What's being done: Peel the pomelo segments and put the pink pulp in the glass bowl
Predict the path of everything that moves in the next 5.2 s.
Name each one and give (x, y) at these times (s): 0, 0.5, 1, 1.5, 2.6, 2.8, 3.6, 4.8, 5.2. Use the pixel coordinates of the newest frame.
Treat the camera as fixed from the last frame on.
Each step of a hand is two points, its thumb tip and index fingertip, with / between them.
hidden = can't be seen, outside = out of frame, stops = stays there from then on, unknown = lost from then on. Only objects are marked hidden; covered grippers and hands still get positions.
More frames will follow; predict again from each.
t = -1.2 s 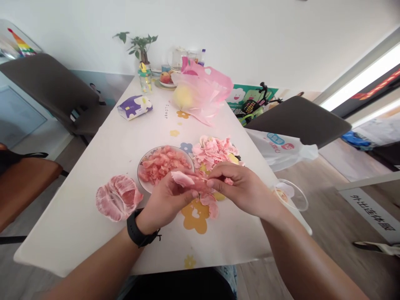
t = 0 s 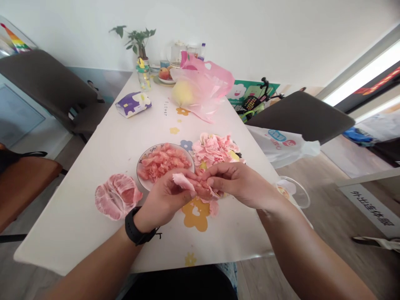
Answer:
left hand: (198, 191)/(194, 186) (198, 189)/(196, 182) (199, 189)/(196, 183) (200, 188)/(196, 184) (192, 185)/(188, 175) (193, 186)/(189, 176) (198, 189)/(192, 182) (196, 194)/(199, 185) (195, 196)/(200, 185)
right hand: (206, 182)/(202, 185) (204, 183)/(201, 187) (209, 183)/(210, 192) (207, 185)/(215, 198) (216, 171)/(209, 173) (210, 180)/(205, 175) (223, 175)/(220, 178) (206, 184)/(203, 190) (201, 186)/(197, 192)

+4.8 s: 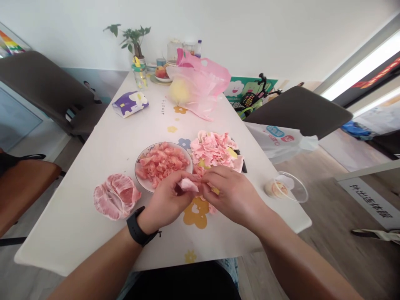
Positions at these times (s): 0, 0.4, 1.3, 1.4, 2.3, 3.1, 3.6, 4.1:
pink pomelo segment: (192, 184) (191, 185) (190, 181) (190, 180) (193, 203) (193, 207) (186, 209) (182, 205)
left hand: (195, 192)/(197, 183) (194, 193)/(198, 183) (192, 184)/(186, 181) (190, 183)/(183, 185) (199, 184)/(200, 187) (197, 184)/(202, 177) (195, 186)/(200, 179) (192, 182)/(196, 176)
right hand: (204, 181)/(202, 188) (199, 184)/(195, 190) (221, 174)/(219, 180) (223, 173)/(221, 177) (199, 183)/(195, 187) (198, 181)/(194, 187) (200, 176)/(200, 184) (204, 179)/(208, 189)

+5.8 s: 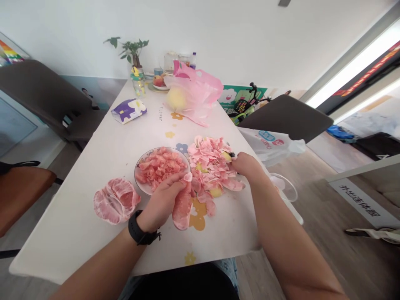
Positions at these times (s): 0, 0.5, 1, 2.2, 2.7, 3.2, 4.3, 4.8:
pink pomelo segment: (183, 203) (182, 202) (176, 198) (177, 191) (173, 191) (175, 196) (170, 192) (165, 196)
black-handled knife: hidden hidden hidden (199, 202) (194, 204) (194, 203) (255, 159) (238, 160)
left hand: (187, 179)/(191, 174) (187, 179)/(188, 174) (183, 177)/(186, 187) (174, 167)/(174, 162) (161, 167)/(161, 162) (165, 168)/(170, 169) (170, 164)/(174, 168) (174, 164)/(172, 183)

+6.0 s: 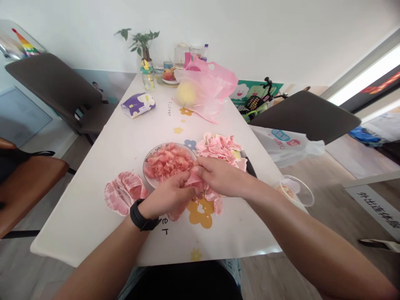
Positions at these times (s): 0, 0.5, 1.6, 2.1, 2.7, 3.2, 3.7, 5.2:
pink pomelo segment: (188, 191) (193, 178) (189, 187) (184, 193) (189, 186) (182, 187) (177, 181) (182, 173)
left hand: (202, 186)/(198, 191) (197, 182)/(196, 167) (194, 170)/(194, 168) (192, 173)/(193, 177) (193, 168)/(197, 175) (188, 165)/(189, 172) (179, 156)/(184, 173) (187, 166)/(184, 178)

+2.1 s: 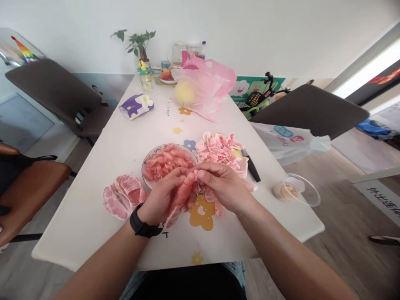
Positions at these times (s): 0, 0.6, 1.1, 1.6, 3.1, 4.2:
pink pomelo segment: (182, 196) (187, 188) (181, 190) (175, 184) (179, 175) (179, 172)
left hand: (190, 175)/(191, 180) (191, 170)/(195, 177) (185, 167)/(188, 174) (176, 158)/(182, 176) (185, 168)/(182, 180) (184, 168)/(183, 171)
right hand: (196, 171)/(193, 174) (198, 173)/(196, 178) (195, 193)/(192, 197) (215, 175)/(210, 178) (185, 155)/(186, 158) (177, 164)/(170, 166)

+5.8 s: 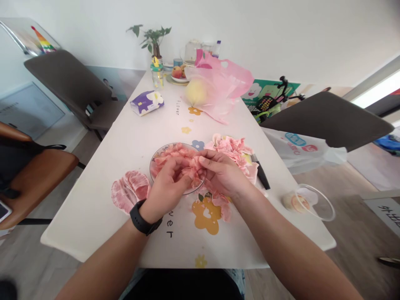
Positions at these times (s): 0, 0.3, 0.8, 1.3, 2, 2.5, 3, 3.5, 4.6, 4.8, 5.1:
pink pomelo segment: (193, 170) (195, 168) (195, 167) (191, 171) (192, 170) (193, 172) (193, 173) (190, 169) (191, 170) (191, 171) (184, 172)
left hand: (196, 171)/(191, 167) (191, 169)/(189, 165) (191, 168)/(189, 157) (193, 168)/(193, 162) (195, 170)/(192, 163) (196, 177)/(195, 172) (192, 178)/(192, 171) (190, 170)/(189, 159) (195, 172)/(192, 170) (194, 173)/(189, 174) (187, 171)/(185, 169)
right hand: (197, 158)/(196, 158) (199, 155)/(197, 156) (196, 158)/(199, 166) (197, 170)/(187, 159) (196, 171)/(193, 169) (196, 178)/(198, 177) (198, 178)/(198, 177) (194, 172)/(190, 168) (197, 173)/(190, 168) (199, 173)/(191, 169) (205, 166)/(198, 161)

